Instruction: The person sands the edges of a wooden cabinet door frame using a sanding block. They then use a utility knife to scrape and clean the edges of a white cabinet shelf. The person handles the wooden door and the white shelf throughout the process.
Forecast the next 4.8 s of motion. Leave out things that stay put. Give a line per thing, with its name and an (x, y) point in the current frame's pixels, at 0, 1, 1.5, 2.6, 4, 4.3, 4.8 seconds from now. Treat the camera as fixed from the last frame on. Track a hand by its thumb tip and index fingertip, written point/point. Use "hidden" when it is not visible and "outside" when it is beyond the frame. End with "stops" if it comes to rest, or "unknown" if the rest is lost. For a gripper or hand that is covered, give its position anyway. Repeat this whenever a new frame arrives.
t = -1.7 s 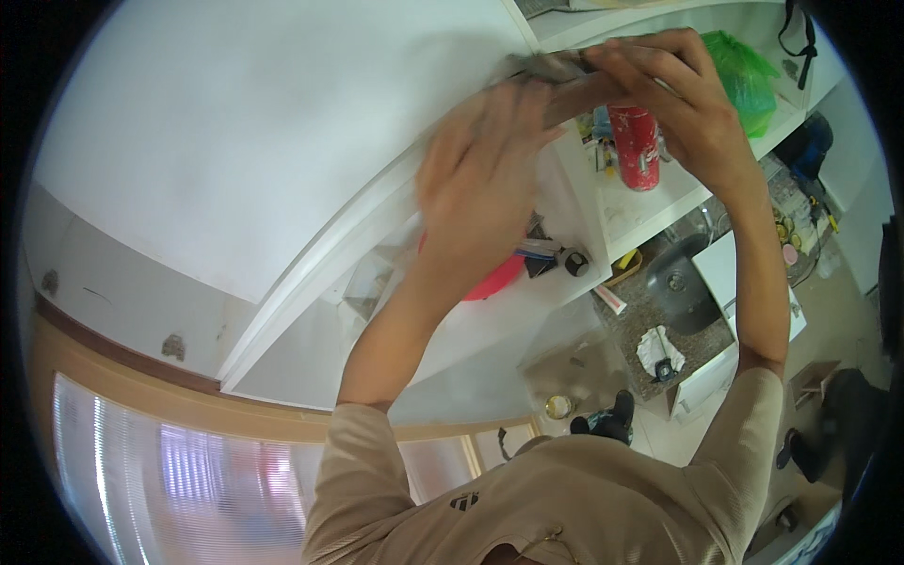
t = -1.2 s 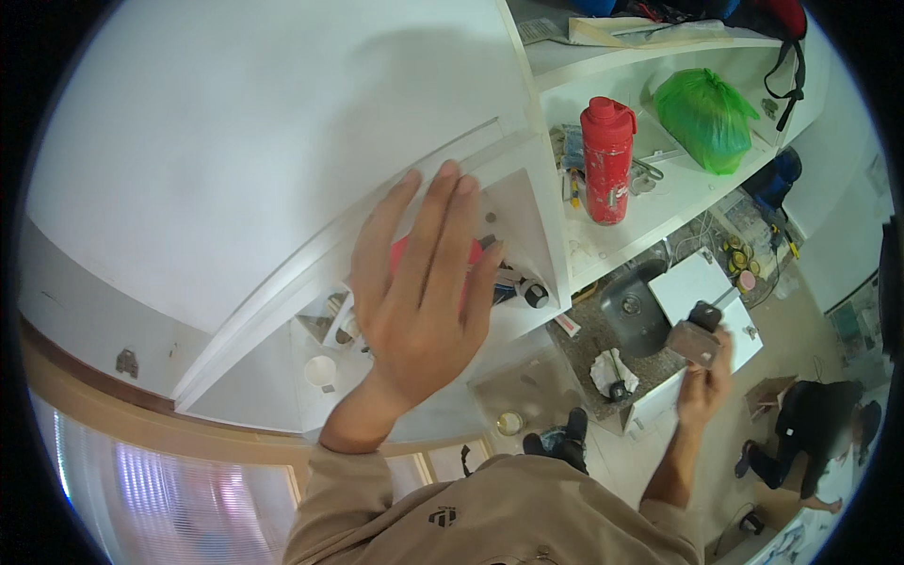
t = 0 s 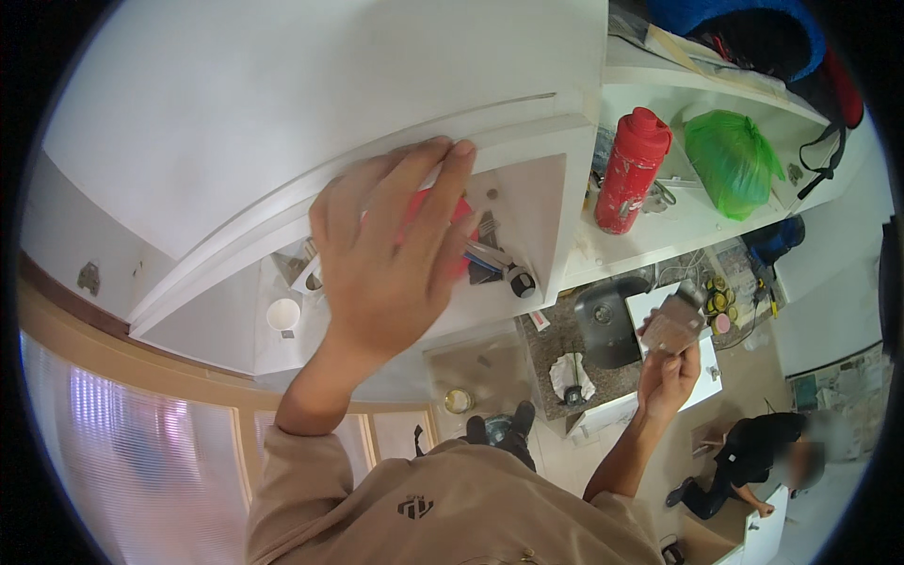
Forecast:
wooden hand plane (sanding block): (674, 322) (511, 164) (485, 148) (443, 159) (641, 136) (736, 299) (624, 352)
left hand: (453, 212)/(458, 154) (452, 231)/(401, 164) (457, 204)/(421, 148) (437, 209)/(388, 162) (600, 196)/(614, 142) (518, 226)/(503, 158) (577, 182)/(580, 124)
right hand: (674, 363)/(675, 314) (580, 198)/(571, 137) (575, 174)/(546, 113) (556, 162)/(529, 116) (687, 167)/(688, 117) (702, 316)/(727, 293) (617, 381)/(623, 360)

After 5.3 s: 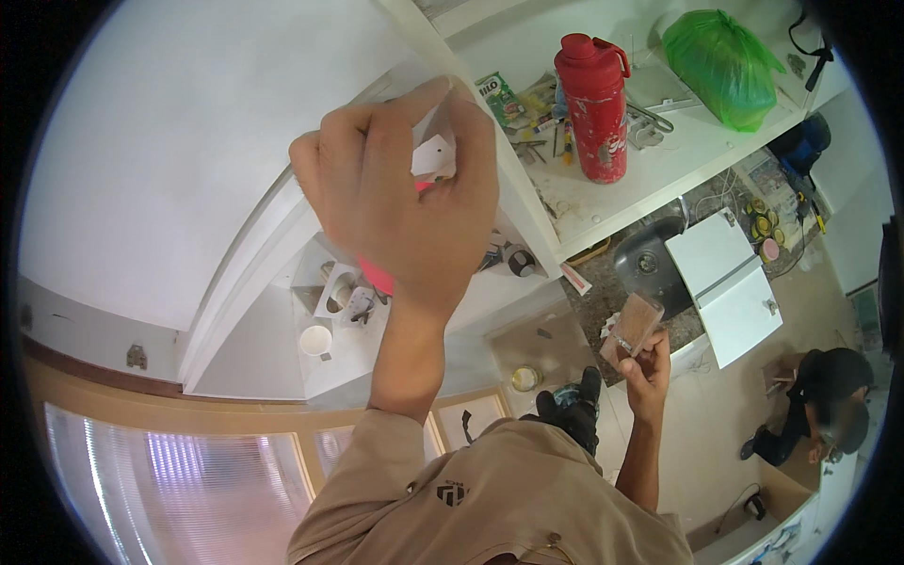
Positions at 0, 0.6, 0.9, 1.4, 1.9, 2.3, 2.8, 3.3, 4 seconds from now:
wooden hand plane (sanding block): (633, 329) (650, 338) (656, 338) (652, 317) (663, 339) (657, 341) (607, 297) (603, 340) (470, 299)
left hand: (452, 102)/(441, 91) (426, 111)/(415, 101) (345, 217)/(325, 184) (368, 213)/(347, 183) (292, 281)/(263, 265) (242, 328)/(218, 329) (242, 332)/(220, 325) (220, 362)/(198, 362) (223, 363)/(200, 364)
right hand: (624, 361)/(641, 345) (638, 372)/(655, 359) (639, 372)/(668, 347) (638, 355)/(661, 298) (635, 368)/(676, 309) (710, 384)/(690, 285) (615, 414)/(690, 254) (601, 366)/(618, 281) (471, 315)/(471, 251)

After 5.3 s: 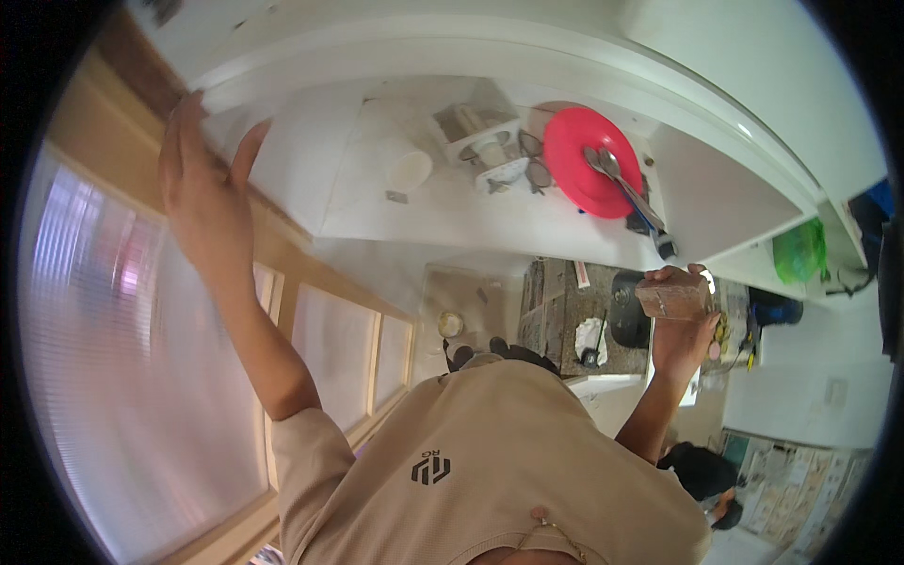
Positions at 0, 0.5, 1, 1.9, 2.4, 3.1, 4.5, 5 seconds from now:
wooden hand plane (sanding block): (674, 298) (671, 336) (624, 362) (651, 349) (607, 224) (574, 235) (585, 239) (585, 239)
left hand: (254, 121)/(200, 94) (242, 118)/(198, 93) (226, 125)/(193, 93) (203, 126)/(192, 86) (203, 112)/(188, 88) (206, 118)/(190, 99) (193, 114)/(187, 106) (174, 152)/(165, 131)
right hand: (722, 319)/(690, 263) (699, 357)/(687, 312) (639, 346)/(638, 328) (645, 337)/(649, 312) (590, 247)/(585, 213) (566, 253)/(553, 225) (739, 211)/(741, 207) (743, 213)/(749, 198)

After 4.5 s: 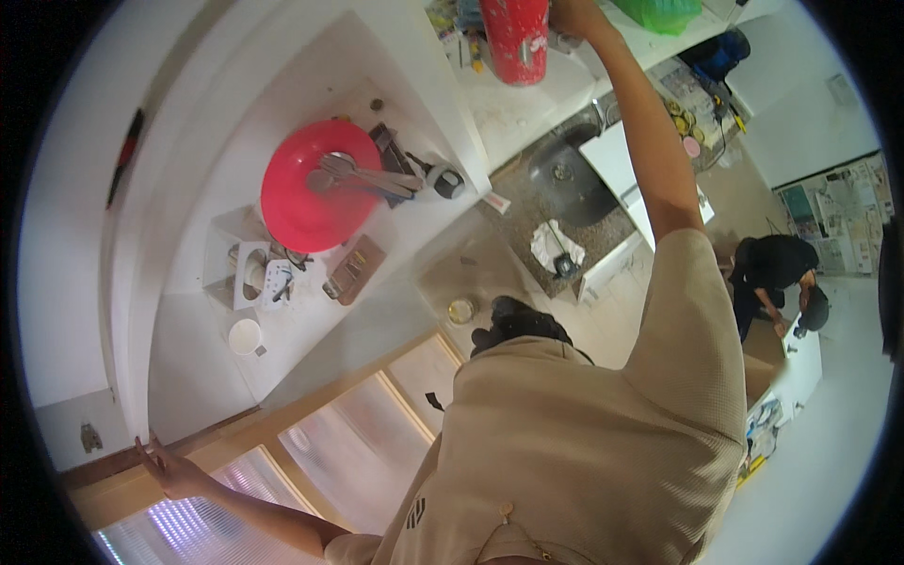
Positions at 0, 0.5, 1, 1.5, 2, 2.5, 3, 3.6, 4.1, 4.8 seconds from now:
metal utility knife: hidden hidden (662, 22) (575, 158) (654, 307) (418, 88) (154, 100) (115, 187) (136, 152) outside
left hand: (148, 440)/(143, 438) (161, 456)/(149, 453) (160, 435)/(144, 441) (177, 363)/(137, 366) (201, 303)/(144, 293) (268, 164)/(208, 130) (304, 143)/(227, 116) (298, 165)/(252, 128) (287, 155)/(271, 114) (297, 147)/(304, 123)
right hand: (545, 9)/(546, 2) (557, 4)/outside (660, 31)/(657, 24) (613, 147)/(625, 110) (674, 235)/(682, 169) (588, 125)/(572, 3) (511, 77)/outside (388, 168)/(276, 65) (440, 110)/(316, 21) outside

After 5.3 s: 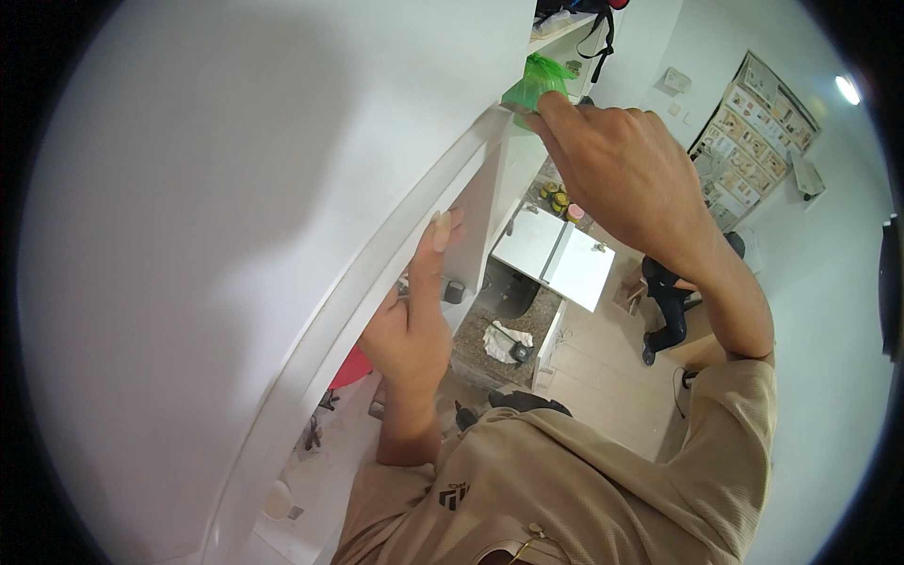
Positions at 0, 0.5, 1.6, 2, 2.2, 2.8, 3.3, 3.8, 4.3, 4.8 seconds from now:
metal utility knife: (524, 112) (522, 110) (524, 112) (510, 142) (513, 124) (515, 123) (504, 136) (499, 137) (508, 128) (482, 166)
left hand: (435, 229)/(432, 205) (432, 234)/(424, 216) (408, 265)/(391, 250) (402, 265)/(388, 252) (404, 266)/(388, 251) (401, 264)/(392, 251) (400, 266)/(394, 255) (405, 262)/(395, 247) (391, 267)/(381, 248) (379, 267)/(376, 255)
right hand: (565, 140)/(572, 128) (570, 139)/(565, 120) (564, 148)/(570, 136) (549, 171)/(562, 158) (541, 145)/(565, 138) (544, 141)/(563, 133) (533, 165)/(551, 156) (536, 165)/(551, 152) (536, 153)/(563, 145) (523, 189)/(540, 175)

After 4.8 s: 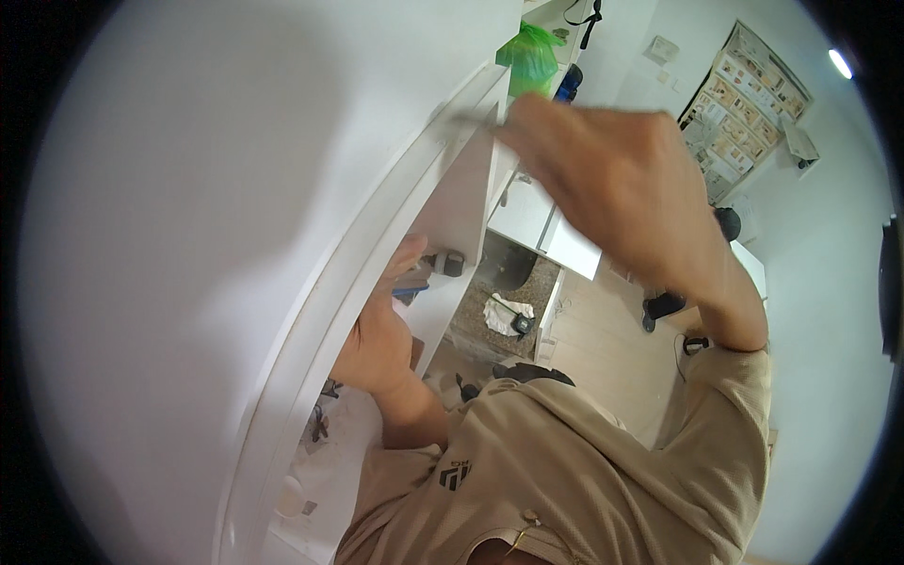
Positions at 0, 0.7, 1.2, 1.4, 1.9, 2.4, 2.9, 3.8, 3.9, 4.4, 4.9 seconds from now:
metal utility knife: (480, 124) (469, 142) (508, 72) (462, 131) (502, 81) (462, 150) (449, 162) (404, 237) (455, 153) (396, 261) (445, 164)
left hand: (376, 238)/(372, 225) (371, 237)/(368, 228) (371, 237)/(372, 228) (367, 236)/(367, 225) (380, 237)/(373, 227) (381, 242)/(374, 230) (380, 238)/(375, 232) (377, 244)/(352, 222) (368, 249)/(354, 232) (368, 246)/(356, 220) (368, 241)/(361, 225)
right hand: (525, 146)/(542, 131) (519, 157)/(539, 142) (543, 98)/(553, 88) (513, 149)/(531, 129) (540, 108)/(554, 96) (515, 171)/(534, 157) (500, 193)/(519, 184) (492, 247)/(489, 229) (510, 198)/(517, 182) (492, 272)/(466, 233) (494, 201)/(511, 185)

